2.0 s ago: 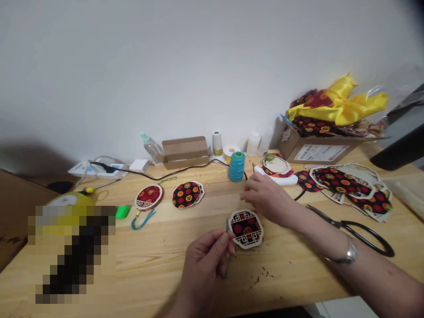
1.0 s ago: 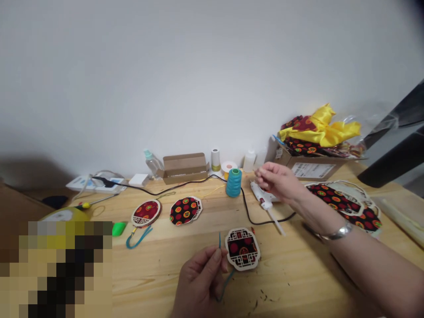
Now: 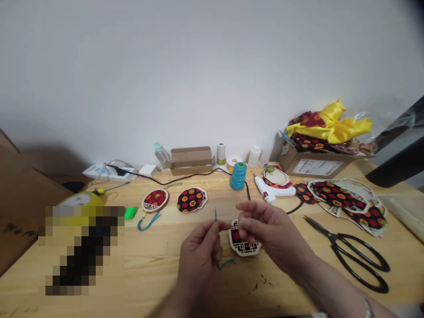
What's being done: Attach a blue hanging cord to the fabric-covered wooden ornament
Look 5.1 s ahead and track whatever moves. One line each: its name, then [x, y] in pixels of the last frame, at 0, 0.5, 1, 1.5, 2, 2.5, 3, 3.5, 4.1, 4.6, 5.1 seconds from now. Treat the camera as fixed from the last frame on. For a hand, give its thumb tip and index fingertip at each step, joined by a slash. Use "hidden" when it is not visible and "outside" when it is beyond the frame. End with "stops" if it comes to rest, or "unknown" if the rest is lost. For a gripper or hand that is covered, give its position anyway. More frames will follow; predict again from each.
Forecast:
blue cord: [216, 216] [234, 221] [226, 217] [232, 215] [238, 219] [230, 215] [228, 215] [239, 221] [241, 223] [243, 226] [235, 216]
thin gold thread: [252, 145] [248, 190] [246, 222] hidden hidden hidden hidden hidden [244, 223] [246, 221] hidden
left hand: [221, 223]/[225, 224] [238, 227]/[241, 229] [230, 224]/[234, 227] [236, 222]/[240, 222] [241, 225]/[243, 226] [233, 223]/[234, 226] [230, 220]/[237, 224] [241, 227]/[245, 232] [241, 230]/[247, 232] [245, 230]/[249, 233] [237, 222]/[241, 228]
right hand: [239, 220]/[237, 208] [244, 232]/[246, 220] [255, 217]/[260, 211] [245, 226]/[248, 221] [242, 219]/[246, 216] [244, 229]/[233, 226] [252, 222]/[249, 232] [249, 226]/[249, 231] [251, 221]/[251, 228] [252, 214]/[253, 222] [252, 229]/[254, 240]

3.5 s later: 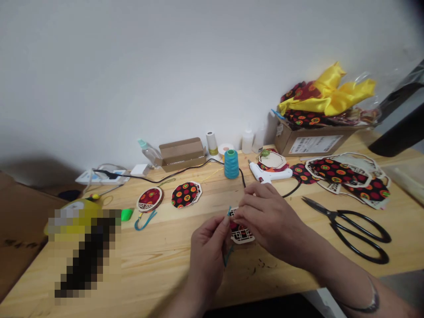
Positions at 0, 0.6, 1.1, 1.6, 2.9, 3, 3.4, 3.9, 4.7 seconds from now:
blue cord: [229, 213] [232, 215] [233, 217] [224, 208] [232, 215] [233, 216] [235, 222] [242, 224] [239, 247]
left hand: [232, 218]/[236, 223] [232, 221]/[239, 222] [235, 222]/[240, 223] [227, 214]/[232, 219] [236, 223]/[239, 223] [237, 223]/[240, 222] [236, 225]/[244, 225] [239, 230]/[250, 230] [241, 234]/[250, 240]
right hand: [239, 217]/[240, 222] [242, 211]/[242, 218] [242, 204]/[243, 213] [241, 220]/[243, 232] [240, 206]/[238, 218] [235, 214]/[231, 216] [234, 220]/[237, 223] [245, 204]/[249, 213] [252, 293]/[244, 306]

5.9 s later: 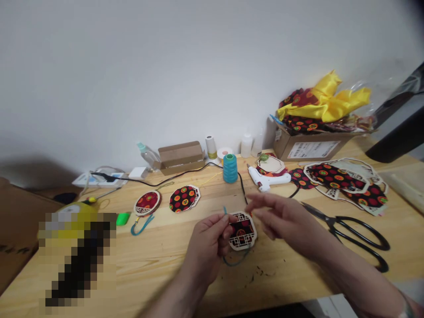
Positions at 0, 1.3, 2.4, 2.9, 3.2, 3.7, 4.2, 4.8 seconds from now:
blue cord: [226, 212] [224, 228] [236, 239] [230, 231] [228, 231] [226, 233] [232, 274] [234, 274]
black scissors: [335, 222] [335, 222] [335, 222] [333, 222] [339, 227] [279, 265] [264, 260] [266, 258]
left hand: [232, 215]/[235, 220] [228, 231]/[234, 240] [238, 239]/[246, 247] [231, 234]/[238, 239] [230, 233]/[235, 237] [227, 235]/[235, 239] [234, 242]/[244, 250] [233, 243]/[243, 248]
right hand: [253, 213]/[244, 200] [278, 182]/[275, 184] [239, 228]/[240, 238] [349, 238]/[342, 228] [355, 240]/[347, 231] [296, 302]/[273, 271] [263, 289]/[263, 284] [268, 283]/[277, 287]

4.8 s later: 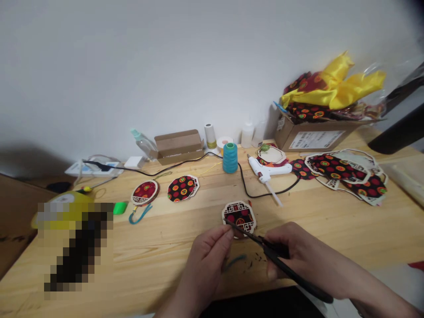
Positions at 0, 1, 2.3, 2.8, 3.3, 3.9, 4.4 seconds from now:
blue cord: [233, 261] [224, 262] [229, 230] [235, 230] [226, 220] [222, 220] [214, 212]
black scissors: [266, 246] [342, 215] stops
left hand: [232, 231]/[242, 237] [211, 212]/[220, 213] [227, 225]/[235, 213] [234, 230]/[239, 238] [227, 225]/[232, 232] [224, 226]/[228, 231] [218, 218]/[218, 224]
right hand: [267, 269]/[276, 273] [344, 224]/[358, 234] [230, 229]/[235, 234] [239, 217]/[240, 223] [262, 210]/[254, 211] [250, 177]/[254, 183] [231, 221]/[225, 228]

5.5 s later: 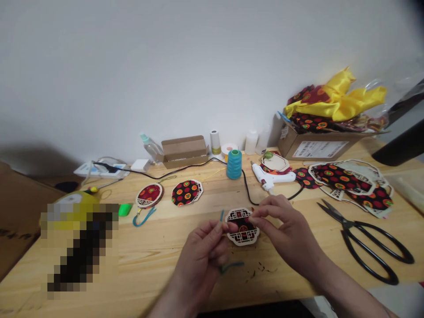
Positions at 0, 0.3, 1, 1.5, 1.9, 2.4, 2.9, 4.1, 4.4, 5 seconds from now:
blue cord: [222, 217] [234, 224] [231, 219] [227, 219] [229, 221] [233, 224] [234, 222] [216, 212] [228, 220] [221, 215]
thin gold thread: [238, 220] [242, 222] [237, 225] [233, 228] hidden hidden hidden hidden hidden [230, 226]
left hand: [225, 224]/[231, 228] [237, 232]/[244, 234] [235, 226]/[241, 228] [230, 225]/[238, 227] [232, 226]/[238, 226] [236, 230]/[243, 233] [238, 227]/[244, 226] [220, 218]/[225, 216] [229, 226]/[235, 224] [224, 221]/[229, 218]
right hand: [253, 216]/[252, 223] [248, 213]/[249, 227] [245, 230]/[242, 244] [244, 227]/[238, 235] [244, 229]/[238, 237] [243, 230]/[241, 235] [247, 233]/[244, 235] [252, 235]/[244, 233] [246, 242]/[242, 205] [239, 228]/[234, 231]

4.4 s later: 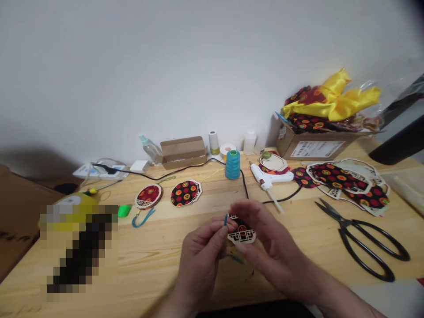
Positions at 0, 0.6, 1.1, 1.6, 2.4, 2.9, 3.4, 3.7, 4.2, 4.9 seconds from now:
blue cord: [226, 220] [219, 215] [217, 213] [220, 216] [222, 216] [223, 216] [225, 217] [225, 217] [226, 217] [234, 228]
left hand: [227, 226]/[233, 224] [222, 221]/[227, 218] [220, 217]/[225, 218] [222, 223]/[228, 219] [227, 224]/[231, 215] [227, 224]/[231, 214] [227, 224]/[233, 217] [229, 223]/[234, 217] [228, 223]/[232, 217] [233, 231]/[240, 237]
right hand: [244, 242]/[240, 205] [237, 228]/[232, 231] [239, 230]/[237, 236] [231, 234]/[225, 220] [233, 231]/[228, 232] [232, 231]/[227, 234] [232, 232]/[228, 235] [234, 233]/[227, 233] [233, 236]/[225, 235] [232, 234]/[227, 225]

